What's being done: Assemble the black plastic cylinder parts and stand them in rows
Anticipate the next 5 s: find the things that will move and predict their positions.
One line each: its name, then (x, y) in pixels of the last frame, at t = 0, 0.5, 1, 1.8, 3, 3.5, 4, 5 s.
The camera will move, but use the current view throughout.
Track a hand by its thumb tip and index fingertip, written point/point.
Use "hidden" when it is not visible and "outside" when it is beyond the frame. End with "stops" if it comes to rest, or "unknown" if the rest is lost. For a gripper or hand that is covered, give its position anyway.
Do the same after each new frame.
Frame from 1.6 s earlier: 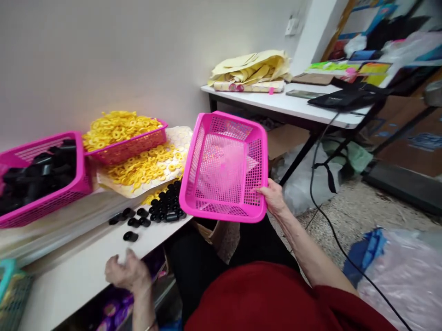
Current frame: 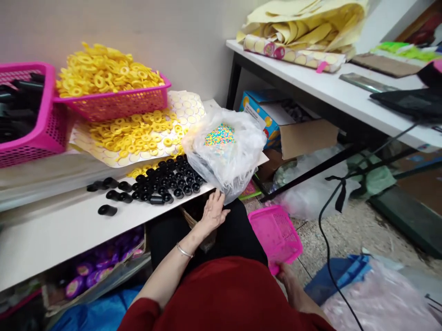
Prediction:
clear plastic bag of colorful beads: (224, 149) (224, 149) (225, 147) (220, 145) (221, 142) (220, 144) (219, 139) (215, 142)
small pink scoop: (322, 66) (322, 66) (322, 66) (322, 66) hidden hidden hidden (231, 151)
left hand: (227, 209)/(228, 195) (189, 195)/(188, 190) (207, 196)/(206, 187) (207, 166)/(207, 168) (205, 166)/(209, 160) (223, 156)/(219, 153) (224, 152)/(221, 151) (212, 176)/(218, 165)

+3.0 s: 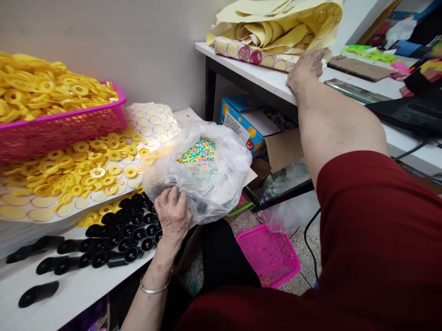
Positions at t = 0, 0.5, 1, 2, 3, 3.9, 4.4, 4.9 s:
clear plastic bag of colorful beads: (198, 168) (197, 170) (193, 170) (189, 174) (196, 172) (199, 166) (199, 163) (199, 171)
small pink scoop: hidden hidden hidden (213, 177) (207, 161) hidden hidden hidden
left hand: (180, 202)/(185, 193) (203, 183)/(198, 179) (202, 184)/(198, 182) (191, 213)/(197, 197) (199, 183)/(196, 163) (196, 203)/(195, 205) (200, 207)/(197, 199) (179, 212)/(184, 202)
right hand: (298, 65)/(306, 63) (301, 62)/(305, 61) (266, 88)/(265, 87) (206, 181)/(207, 180) (203, 162)/(202, 159) (215, 182)/(212, 184) (217, 187)/(214, 189) unknown

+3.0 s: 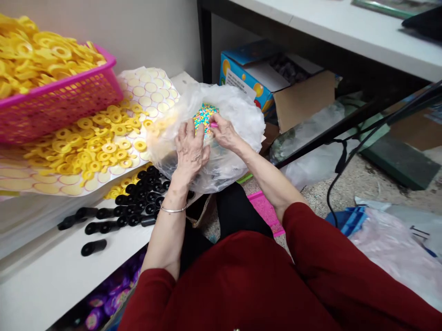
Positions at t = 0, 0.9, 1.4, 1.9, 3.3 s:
black plastic cylinder part: hidden hidden hidden (198, 175) (192, 137)
left hand: (209, 147)/(204, 127) (210, 165)/(209, 169) (213, 172)/(208, 166) (196, 171)/(198, 165) (199, 143)/(195, 136)
right hand: (210, 127)/(209, 124) (225, 146)/(221, 150) (226, 152)/(223, 155) unknown

